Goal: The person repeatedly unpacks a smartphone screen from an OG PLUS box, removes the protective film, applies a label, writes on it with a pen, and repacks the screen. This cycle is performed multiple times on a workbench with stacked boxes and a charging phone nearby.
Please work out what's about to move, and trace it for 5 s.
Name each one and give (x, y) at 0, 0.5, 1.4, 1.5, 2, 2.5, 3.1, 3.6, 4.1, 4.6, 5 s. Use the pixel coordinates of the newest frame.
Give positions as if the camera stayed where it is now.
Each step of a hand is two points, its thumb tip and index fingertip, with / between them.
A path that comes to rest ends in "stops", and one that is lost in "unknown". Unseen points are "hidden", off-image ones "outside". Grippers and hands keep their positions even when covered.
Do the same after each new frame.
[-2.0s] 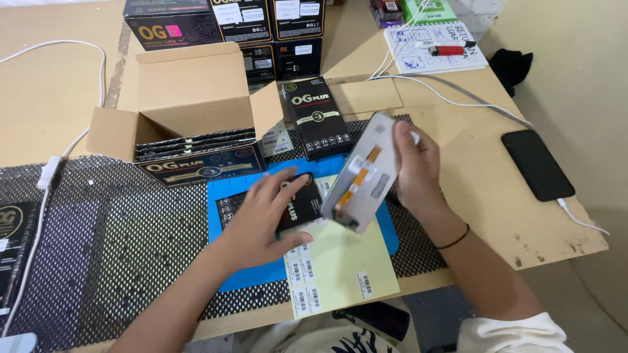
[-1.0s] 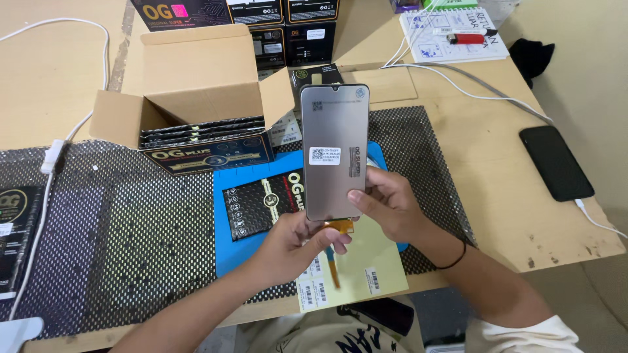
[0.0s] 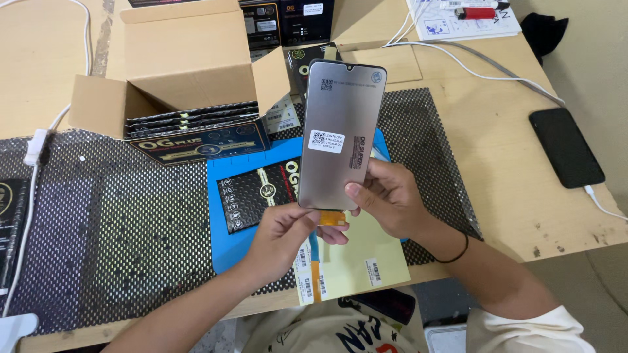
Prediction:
smartphone screen with orange flex cable: (341, 135) (333, 139) (397, 87) (395, 87) (369, 106) (334, 135) (331, 138) (306, 194) (309, 206) (283, 187) (330, 154)
clear OG PLUS protective film: hidden hidden hidden hidden hidden hidden hidden hidden hidden (283, 187) (330, 154)
left hand: (317, 217)/(340, 217) (332, 224)/(336, 208) (334, 228)/(334, 200) (338, 235)/(334, 208) (334, 256)/(340, 249) (323, 254)/(322, 246) (325, 257)/(321, 241) (329, 229)/(333, 230) (305, 225)/(311, 222) (215, 185)/(223, 181) (313, 202)/(303, 185)
right hand: (353, 186)/(343, 188) (339, 191)/(337, 197) (394, 132)/(385, 121) (396, 127)/(386, 111) (378, 139)/(367, 137) (350, 167)/(341, 162) (347, 171)/(338, 163) (336, 199)/(323, 215) (336, 204)/(331, 234) (331, 201)/(323, 194) (386, 125)/(386, 119)

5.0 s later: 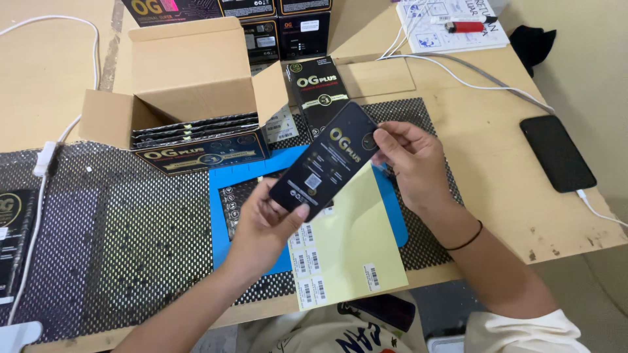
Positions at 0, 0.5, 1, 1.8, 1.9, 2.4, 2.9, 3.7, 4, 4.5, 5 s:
smartphone screen with orange flex cable: (326, 162) (324, 167) (256, 127) (305, 144) (302, 143) (280, 133) (308, 165) (330, 201) (331, 200) (318, 155) (308, 134)
clear OG PLUS protective film: (326, 162) (322, 180) (320, 199) (338, 205) (337, 204) (325, 190) (336, 170) (334, 186) (330, 188) (334, 166) (337, 190)
left hand: (310, 208)/(300, 191) (316, 211)/(315, 201) (282, 202)/(267, 176) (305, 219)/(289, 181) (302, 216)/(287, 180) (284, 204)/(268, 170) (298, 211)/(297, 172) (279, 180)/(310, 189) (272, 179)/(299, 185) (276, 175)/(297, 166) (286, 201)/(275, 163)
right hand: (379, 134)/(379, 128) (329, 194)/(327, 197) (390, 196)/(394, 196) (406, 179)/(411, 179) (406, 179)/(411, 180) (394, 164)/(394, 164) (391, 139)/(397, 159) (394, 137)/(395, 157) (393, 147)/(396, 170) (394, 150)/(398, 163) (409, 152)/(404, 157)

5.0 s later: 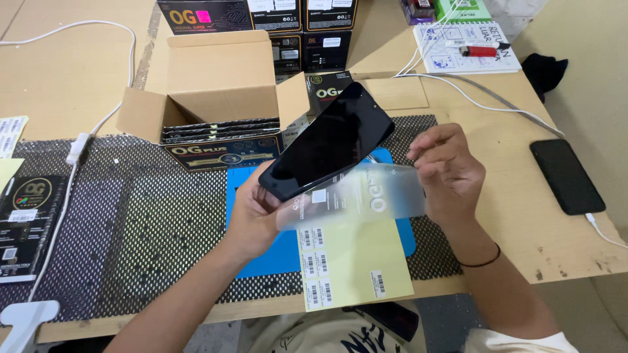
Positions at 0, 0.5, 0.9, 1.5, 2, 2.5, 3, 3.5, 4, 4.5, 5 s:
smartphone screen with orange flex cable: (328, 142) (338, 162) (337, 165) (334, 164) (336, 171) (370, 202) (328, 173) (346, 159) (345, 160) (346, 164) (403, 120)
clear OG PLUS protective film: (353, 195) (352, 171) (337, 165) (334, 164) (336, 171) hidden hidden hidden hidden hidden hidden
left hand: (303, 203)/(296, 167) (316, 207)/(315, 179) (310, 200)/(308, 177) (310, 200)/(310, 181) (311, 202)/(312, 184) (310, 203)/(341, 202) (326, 216)/(327, 193) (338, 233)/(356, 236) (333, 232)/(348, 247) (342, 233)/(344, 233) (341, 241)/(347, 217)
right hand: (425, 164)/(418, 168) (422, 151)/(416, 161) (439, 132)/(425, 151) (360, 179)/(344, 168) (415, 150)/(412, 114) (379, 194)/(396, 189) (342, 211)/(348, 220) (363, 197)/(355, 200) (361, 201)/(354, 203) (357, 206)/(356, 210) (403, 167)/(396, 173)

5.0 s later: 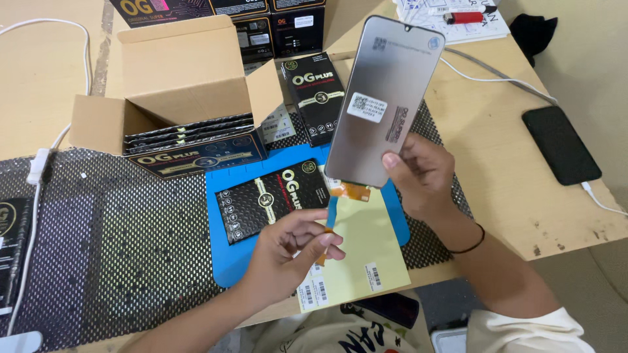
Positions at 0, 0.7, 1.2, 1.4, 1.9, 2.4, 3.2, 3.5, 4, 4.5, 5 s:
smartphone screen with orange flex cable: (384, 103) (364, 104) (346, 119) (346, 119) (311, 170) (294, 187) (300, 194) (301, 195) (306, 197) (318, 205) (315, 200)
yellow sheet of barcode labels: (348, 239) (348, 239) (348, 239) (348, 239) (348, 239) (348, 239) (348, 239) (348, 239) (350, 229) (360, 232) (360, 232)
small white barcode label: (374, 275) (374, 275) (374, 275) (374, 275) (374, 275) (374, 275) (375, 277) (375, 278) (392, 244) (323, 204) (311, 195)
left hand: (328, 241)/(332, 215) (333, 277)/(339, 267) (327, 275)/(330, 266) (331, 279)/(329, 265) (234, 205)/(244, 176) (286, 202)/(290, 195) (295, 211)/(296, 202) (296, 213)/(298, 201) (297, 215)/(301, 205) (317, 224)/(316, 218) (315, 224)/(313, 216)
right hand: (387, 155)/(381, 161) (376, 147)/(365, 145) (362, 159)/(361, 168) (362, 159)/(358, 165) (338, 208)/(340, 214) (369, 254)/(363, 235) (375, 277)/(380, 269) (372, 275)/(380, 268) (391, 240)/(398, 239) (338, 207)/(339, 197) (321, 190)/(346, 156)

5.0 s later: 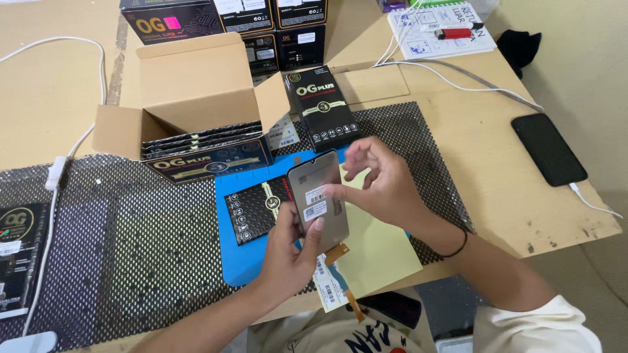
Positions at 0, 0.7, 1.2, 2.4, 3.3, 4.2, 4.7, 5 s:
smartphone screen with orange flex cable: (320, 202) (306, 223) (309, 212) (321, 221) (318, 221) (321, 223) (308, 212) (315, 215)
small white barcode label: (316, 196) (303, 209) (300, 204) (318, 219) (316, 219) (319, 221) (301, 201) (312, 199)
clear pen with black grip: (376, 162) (380, 161) (422, 156) (376, 215) (374, 217) (376, 224) (367, 160) (373, 196)
left hand: (320, 224)/(318, 217) (285, 208)/(303, 210) (305, 215)/(293, 189) (328, 233)/(332, 224) (327, 233)/(329, 232) (328, 237)/(327, 239) (305, 209)/(297, 185) (312, 208)/(309, 189)
right hand: (326, 191)/(348, 160) (377, 168)/(393, 164) (397, 171)/(414, 162) (335, 205)/(357, 219) (337, 202)/(358, 220) (339, 209)/(357, 223) (356, 171)/(374, 176) (350, 182)/(347, 150)

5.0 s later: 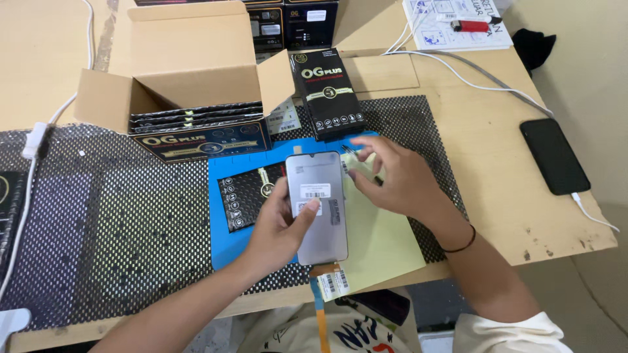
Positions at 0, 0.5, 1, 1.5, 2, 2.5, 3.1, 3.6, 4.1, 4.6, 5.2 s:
smartphone screen with orange flex cable: (317, 208) (363, 185) (388, 116) (352, 141) hidden hidden hidden hidden hidden hidden hidden
black OG PLUS screen sleeve: (267, 194) (278, 191) (292, 177) (287, 176) (296, 185) (199, 115) (197, 103) (202, 110) hidden hidden hidden
black OG PLUS screen sleeve: (327, 91) (327, 91) (327, 91) (327, 91) (327, 91) (327, 91) (327, 91) (327, 91) (347, 125) (304, 158) (315, 179)
small white barcode label: (315, 191) (365, 165) (404, 104) hidden hidden hidden hidden hidden hidden hidden hidden
left hand: (315, 201)/(312, 180) (309, 195)/(290, 149) (313, 198)/(290, 150) (317, 200)/(283, 142) (281, 177)/(285, 147) (186, 120)/(197, 99) (208, 117)/(221, 88) (229, 100)/(223, 90) (293, 171)/(292, 146) (271, 161)/(280, 127) (332, 222)/(303, 138)
right hand: (355, 176)/(355, 142) (385, 150)/(377, 123) (430, 118)/(445, 91) (382, 142)/(386, 116) (331, 191)/(329, 159) (338, 188)/(330, 184) (342, 167)/(337, 156) (349, 146)/(339, 108) (380, 156)/(346, 136) (333, 200)/(330, 157) (361, 167)/(354, 168)

